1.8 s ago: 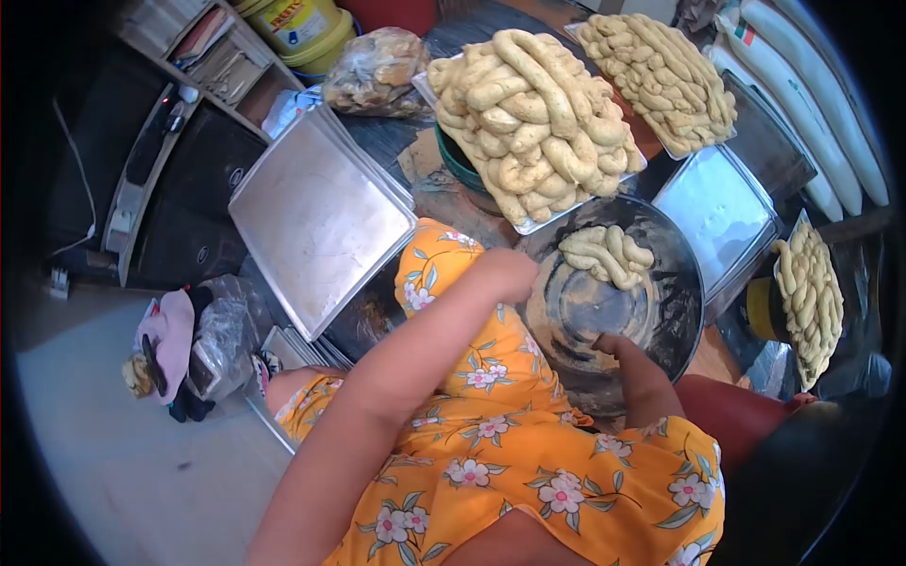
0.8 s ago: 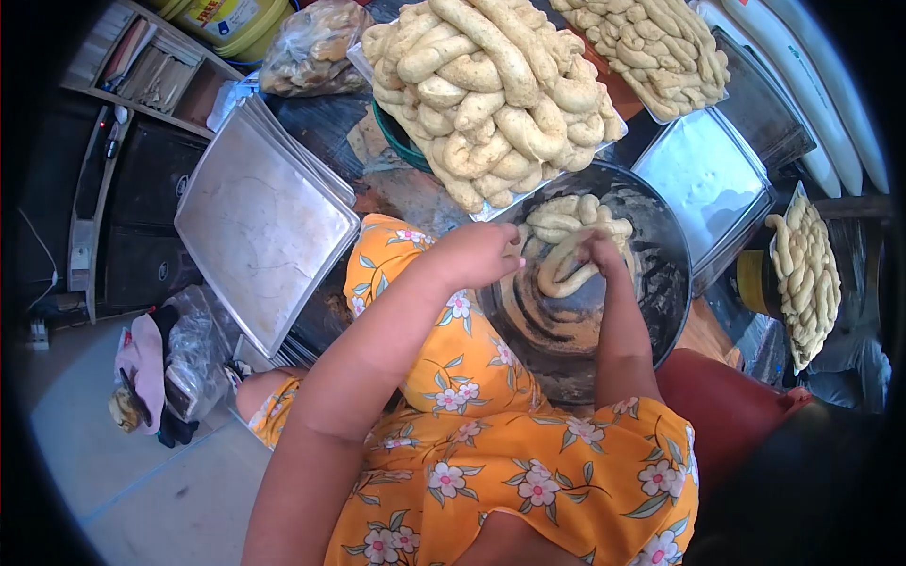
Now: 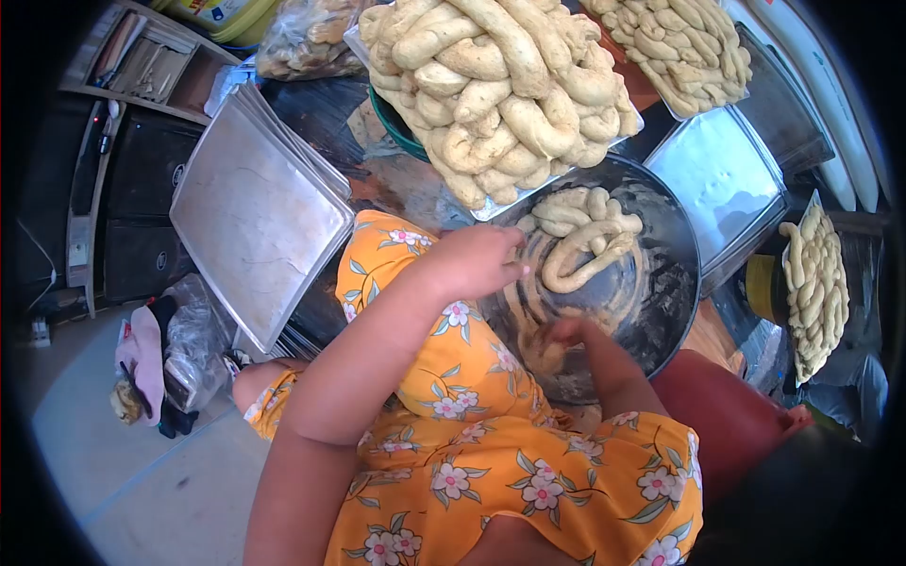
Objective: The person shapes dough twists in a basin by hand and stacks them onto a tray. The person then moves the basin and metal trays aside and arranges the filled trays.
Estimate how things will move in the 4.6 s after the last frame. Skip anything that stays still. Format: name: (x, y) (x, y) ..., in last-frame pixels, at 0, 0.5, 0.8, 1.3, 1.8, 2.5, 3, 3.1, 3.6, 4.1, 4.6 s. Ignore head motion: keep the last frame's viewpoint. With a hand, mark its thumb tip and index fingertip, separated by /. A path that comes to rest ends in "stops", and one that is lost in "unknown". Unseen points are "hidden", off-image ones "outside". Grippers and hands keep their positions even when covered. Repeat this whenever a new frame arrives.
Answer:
long dough rope: (561, 275) (566, 276) (608, 312) (600, 326) (564, 324) (533, 306) (520, 310) (525, 321) (519, 321) (514, 308) hidden
left hand: (524, 270)/(516, 246) (532, 272)/(525, 248) (527, 270)/(519, 245) (528, 275)/(520, 249) (528, 273)/(519, 248) (531, 272)/(520, 247) (532, 273)/(525, 248) (531, 275)/(524, 248) (527, 275)/(520, 249) (524, 272)/(515, 246) (587, 340)/(623, 287)
right hand: (545, 334)/(534, 330) (514, 273)/(534, 254) (563, 348)/(572, 329) (496, 281)/(496, 265) (537, 344)/(550, 324) (501, 305)/(513, 280) (514, 293)/(523, 277) (508, 278)/(508, 264) (526, 323)/(524, 317) (511, 308)/(511, 305) (578, 356)/(584, 288)

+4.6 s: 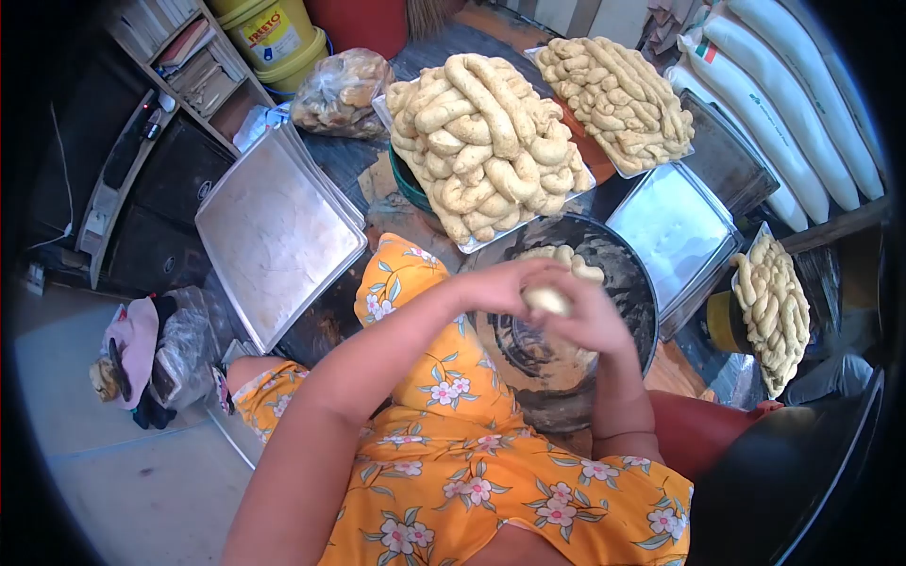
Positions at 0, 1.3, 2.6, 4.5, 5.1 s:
long dough rope: (545, 300) (557, 349) (634, 72) (639, 110) (639, 110)
left hand: (543, 313)/(567, 274) (526, 327)/(547, 309) (524, 318)/(528, 299) (527, 330)/(529, 310) (521, 326)/(522, 307)
right hand: (535, 316)/(536, 267) (564, 337)/(535, 306) (622, 86)/(646, 79) (555, 304)/(556, 301) (551, 286)/(558, 270)

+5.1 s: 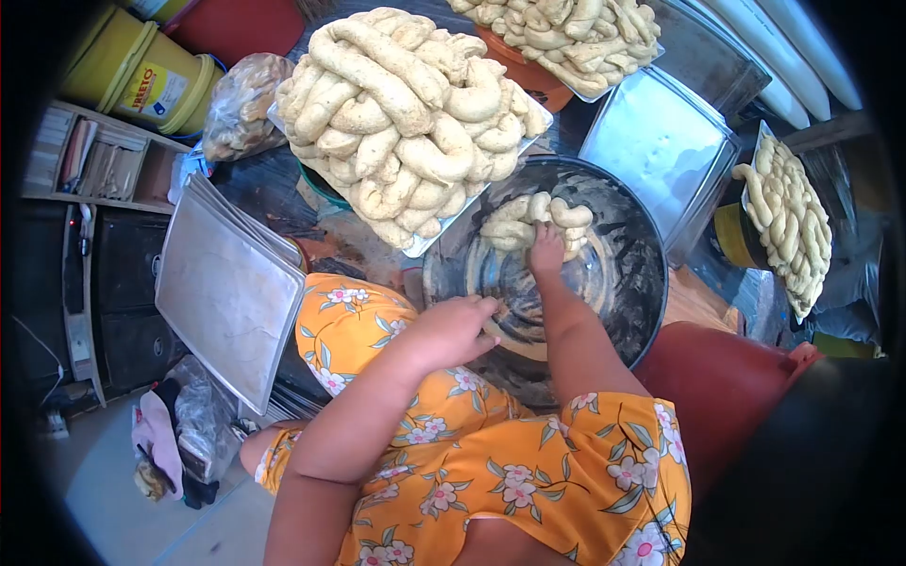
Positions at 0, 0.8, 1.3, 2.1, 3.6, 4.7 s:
long thick dough rope: (518, 235) (543, 344) (528, 308) (544, 294) (542, 325) (512, 341)
right hand: (534, 243)/(538, 223) (551, 332)/(553, 331) (514, 320)/(523, 312) (576, 347)/(559, 311) (518, 285)/(531, 270) (501, 343)/(516, 332)

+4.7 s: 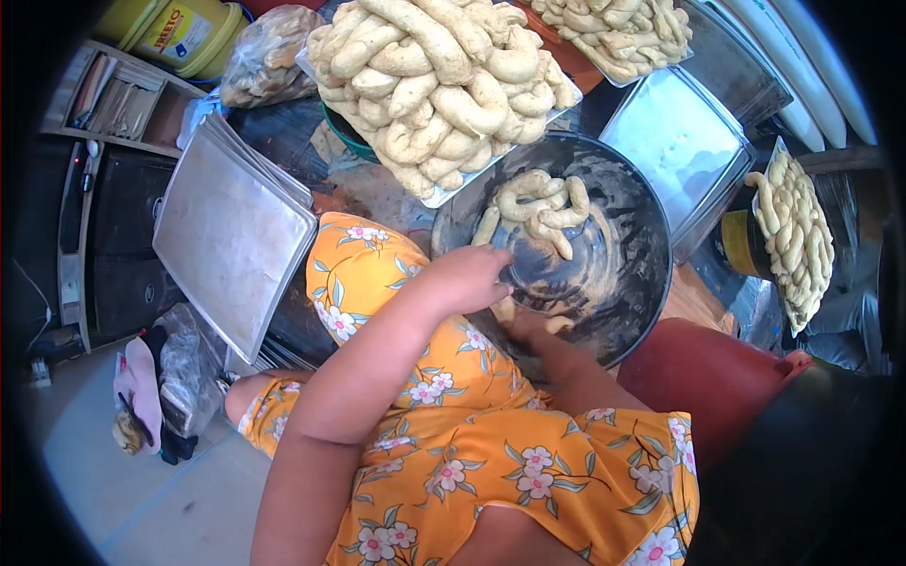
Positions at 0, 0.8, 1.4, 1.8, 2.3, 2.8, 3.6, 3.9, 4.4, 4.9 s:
long thick dough rope: (512, 314) (509, 293) (541, 252) (591, 277) (330, 153) (509, 222) outside outside outside outside
short dough rope: hidden hidden hidden hidden (553, 236) (553, 236) (553, 236) (553, 236) (553, 236) (498, 249)
left hand: (506, 291)/(506, 263) (493, 290)/(490, 263) (560, 296)/(571, 222) (582, 332)/(581, 276) (132, 133)/(180, 73) (505, 259)/(481, 220) (535, 302)/(537, 231) (526, 300)/(530, 248) (519, 317)/(520, 280) (485, 275)/(480, 240)
right hand: (501, 315)/(517, 305) (511, 289)/(504, 283) (519, 290)/(513, 236) (673, 279)/(638, 153) (492, 296)/(493, 285) (542, 257)/(512, 250) unknown

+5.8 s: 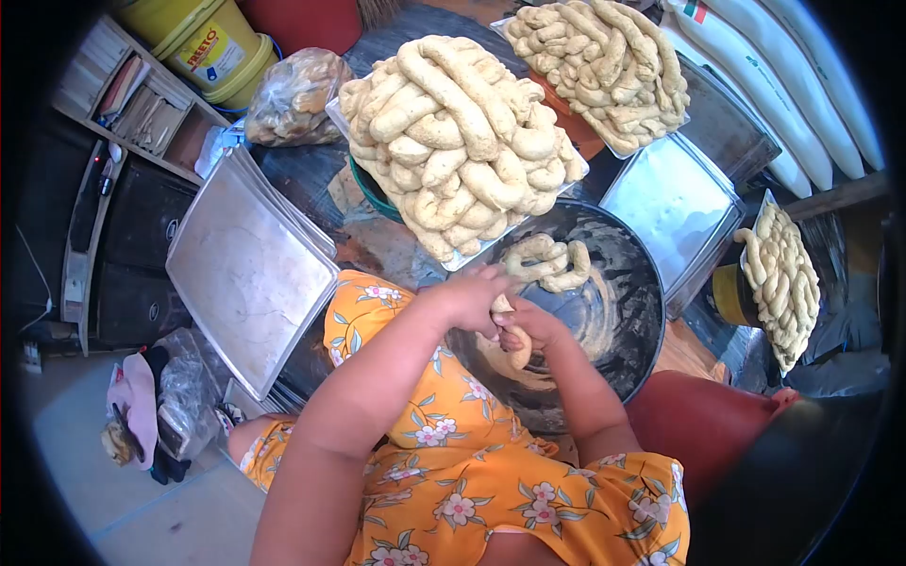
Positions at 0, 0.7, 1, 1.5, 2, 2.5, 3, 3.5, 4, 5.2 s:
short dough rope: (514, 334) outside (640, 19) (632, 21) (649, 83) stops
curved dough rope: (572, 270) (572, 270) (572, 270) (572, 270) (572, 270) (520, 292) (494, 345) (533, 385) (508, 330) (491, 336)
left hand: (498, 315)/(512, 276) (500, 299)/(494, 273) (502, 298)/(497, 274) (507, 297)/(500, 273) (507, 308)/(501, 281) (501, 304)/(498, 278) (506, 306)/(501, 280) (508, 308)/(504, 279) (497, 309)/(489, 282) (486, 304)/(479, 278)
right hand: (498, 317)/(490, 313) outside (660, 37)/(675, 35) (643, 52)/(658, 45) (607, 240)/(621, 241) (529, 303)/(524, 286) (474, 308)/(483, 292) (511, 360)/(508, 369) (512, 329)/(504, 313) (507, 342)/(507, 334)

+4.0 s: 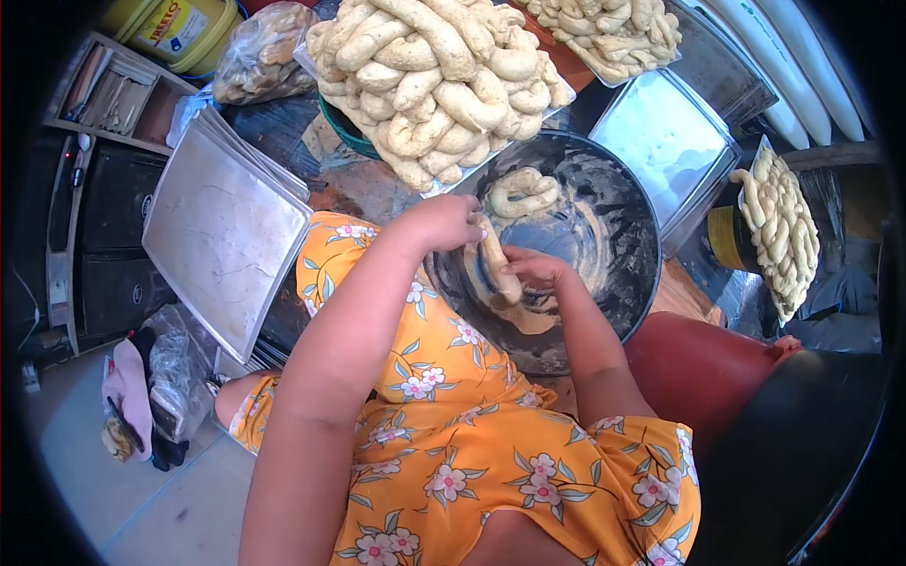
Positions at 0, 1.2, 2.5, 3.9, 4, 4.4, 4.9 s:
curved dough rope: (497, 263) (479, 273) (494, 292) outside stops
left hand: (483, 238)/(473, 211) (470, 233)/(462, 208) (467, 256)/(466, 211) (512, 182)/(507, 133) (522, 225)/(527, 186) (488, 213)/(483, 188) (493, 216)/(486, 196)
right hand: (501, 265)/(492, 248) (497, 281)/(496, 273) (491, 295)/(480, 263) (555, 175)/(572, 161) (545, 228)/(549, 224) (462, 233)/(468, 231) (486, 226)/(496, 208)

